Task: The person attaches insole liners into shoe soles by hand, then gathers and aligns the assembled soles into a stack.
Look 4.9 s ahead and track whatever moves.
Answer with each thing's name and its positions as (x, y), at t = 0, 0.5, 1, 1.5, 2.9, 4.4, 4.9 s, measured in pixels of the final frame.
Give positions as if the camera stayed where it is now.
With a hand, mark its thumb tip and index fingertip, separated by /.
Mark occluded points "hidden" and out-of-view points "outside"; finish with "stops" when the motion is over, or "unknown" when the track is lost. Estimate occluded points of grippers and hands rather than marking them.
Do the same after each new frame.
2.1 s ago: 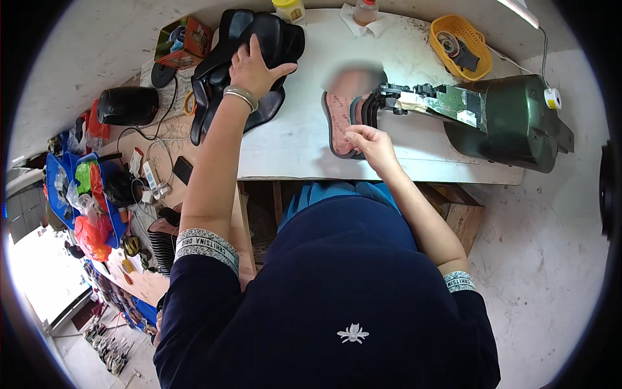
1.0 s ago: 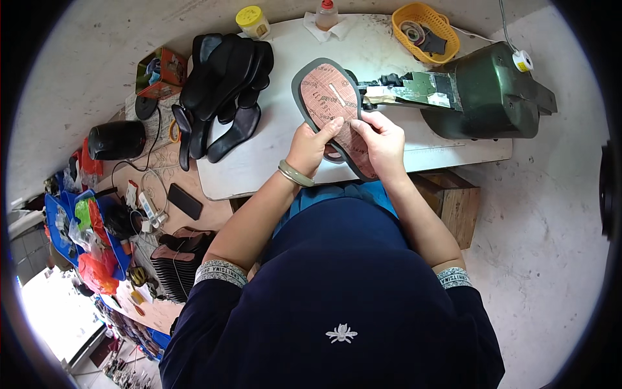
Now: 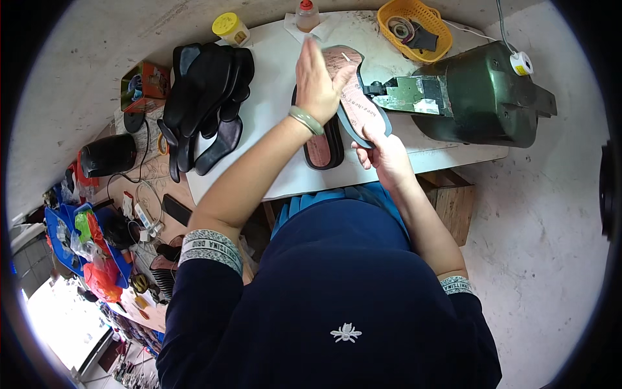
black-edged insole with pink underside: (355, 99) (330, 79) (307, 123) (360, 147) (338, 97) (350, 127) (356, 119)
left hand: (340, 58)/(315, 47) (354, 86)/(354, 73) (345, 95)/(347, 86) (350, 100)/(340, 97) (350, 82)/(351, 67) (345, 99)/(325, 84) (340, 81)/(318, 80)
right hand: (367, 125)/(355, 136) (356, 99)/(344, 115) (364, 100)/(353, 114) (375, 154)/(360, 144) (356, 108)/(348, 114) (355, 149)/(345, 145) (372, 141)/(363, 135)

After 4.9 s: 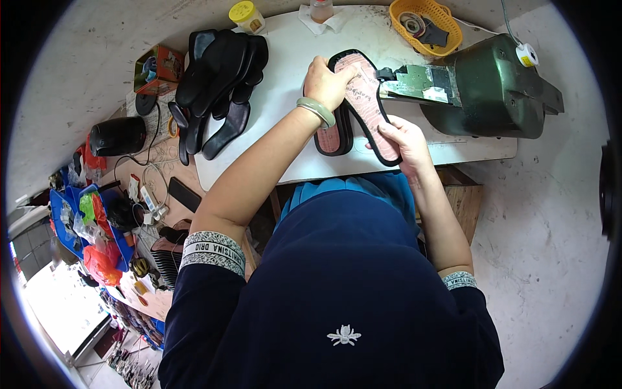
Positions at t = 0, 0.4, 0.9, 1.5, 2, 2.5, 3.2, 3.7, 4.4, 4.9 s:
black-edged insole with pink underside: (366, 105) (370, 93) (311, 86) (298, 128) (257, 83) (217, 71) stops
black-edged insole with pink underside: (329, 128) (329, 128) (329, 128) (329, 128) (329, 128) (331, 108) (323, 117) (329, 106) (369, 90) (344, 71)
left hand: (351, 68)/(330, 67) (351, 57)/(330, 62) (292, 47)/(321, 55) (287, 114)/(313, 139) (277, 93)/(259, 82) (317, 110)/(299, 103) (310, 131)/(314, 126) (329, 114)/(336, 111) (357, 64)/(353, 71) (359, 72)/(359, 61)
right hand: (381, 125)/(372, 120) (393, 109)/(387, 104) (331, 111)/(329, 112) (330, 91)/(322, 83) (326, 104)/(321, 95) (339, 124)/(339, 114) (340, 121)/(337, 115) (340, 129)/(348, 107) (387, 121)/(373, 129) (371, 87)/(359, 101)

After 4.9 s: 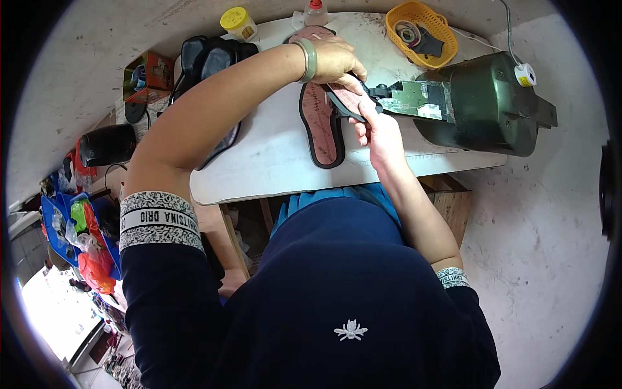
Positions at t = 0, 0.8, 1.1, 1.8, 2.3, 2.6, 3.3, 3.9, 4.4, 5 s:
black-edged insole with pink underside: (338, 84) (339, 144) (366, 137) (348, 100) (341, 98) (335, 103) (350, 127) (364, 114) (326, 98) (256, 127)
left hand: (354, 86)/(354, 74) (352, 97)/(349, 91) (355, 88)/(338, 89) (323, 50)/(310, 59) (347, 87)/(349, 77) (341, 90)/(341, 80) (349, 101)/(335, 87) (349, 75)/(330, 75) (309, 52)/(332, 61) (313, 111)/(295, 103)
right hand: (366, 102)/(353, 116) (363, 155)/(348, 158) (356, 185)/(346, 171) (357, 134)/(347, 126) (366, 106)/(355, 112) (364, 109)/(354, 117) (363, 136)/(355, 134) (382, 140)/(376, 130) (349, 123)/(343, 118) (336, 126)/(338, 118)

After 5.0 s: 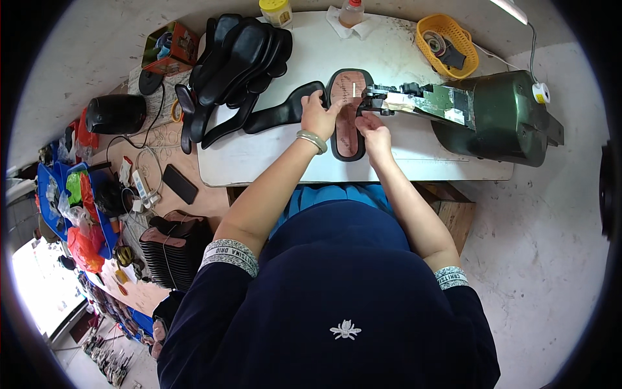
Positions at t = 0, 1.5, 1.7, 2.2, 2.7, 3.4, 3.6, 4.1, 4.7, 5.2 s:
black-edged insole with pink underside: (347, 113) (363, 118) (366, 113) (402, 96) (380, 74) (374, 137) (399, 140) (392, 107) (384, 94) (373, 96)
left hand: (339, 104)/(320, 94) (354, 117)/(360, 118) (356, 104)/(360, 102) (378, 67)/(371, 77) (391, 83)/(391, 72) (385, 93)/(378, 90) (388, 91)/(373, 91) (382, 52)/(361, 51) (386, 76)/(386, 65) (373, 86)/(378, 78)
right hand: (358, 121)/(360, 114) (364, 135)/(376, 115) (367, 152)/(380, 128) (412, 131)/(400, 134) (396, 98)/(382, 109) (390, 154)/(376, 155) (382, 180)/(369, 173) (377, 151)/(365, 144) (389, 114)/(375, 113) (399, 107)/(386, 114)

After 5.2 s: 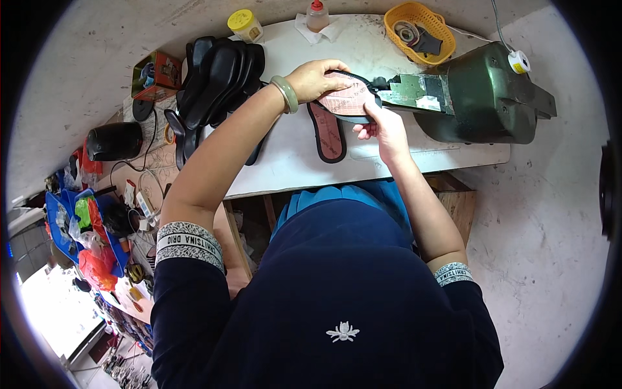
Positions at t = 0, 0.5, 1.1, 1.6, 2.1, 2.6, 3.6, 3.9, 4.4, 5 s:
black-edged insole with pink underside: (338, 97) (324, 113) (353, 118) (363, 102) (276, 113) (250, 124) stops
black-edged insole with pink underside: (326, 128) (326, 128) (326, 128) (326, 128) (326, 128) (305, 130) (348, 95) (355, 79) (326, 67) (327, 130)
left hand: (341, 87)/(347, 78) (335, 90)/(332, 75) (344, 86)/(327, 74) (345, 63)/(333, 70) (270, 78)/(293, 83) (289, 121)/(281, 117) (348, 77)/(342, 74) (345, 58)/(335, 58) (357, 83)/(356, 76) (354, 92)/(351, 82)
right hand: (369, 103)/(358, 112) (367, 97)/(355, 107) (361, 139)/(352, 136) (382, 121)/(373, 119) (319, 137)/(316, 136) (324, 122)/(320, 118) (362, 116)/(373, 89) (372, 127)/(360, 136) (368, 97)/(356, 109) (368, 128)/(354, 137)

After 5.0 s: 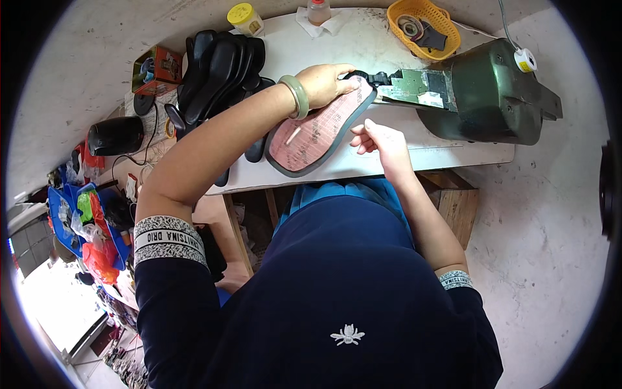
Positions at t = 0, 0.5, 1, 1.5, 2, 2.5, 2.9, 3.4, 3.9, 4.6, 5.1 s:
black-edged insole with pink underside: (323, 126) (366, 118) (352, 92) (345, 85) (338, 91) (326, 106) (350, 112) (363, 101) (333, 104) (283, 121) (283, 121)
left hand: (355, 86)/(352, 77) (356, 72)/(337, 74) (332, 42)/(318, 46) (353, 80)/(357, 71) (345, 84)/(345, 74) (338, 85)/(330, 72) (348, 85)/(331, 71) (349, 62)/(334, 69) (322, 53)/(307, 47) outside/(331, 388) (364, 359)/(369, 350)
right hand: (368, 124)/(354, 132) (360, 166)/(353, 151) (358, 128)/(349, 121) (361, 98)/(351, 104) (371, 93)/(360, 103) (366, 93)/(357, 105) (358, 134)/(352, 133) (379, 122)/(374, 115) (337, 128)/(334, 124) (279, 148)/(288, 130) (313, 108)/(317, 100)

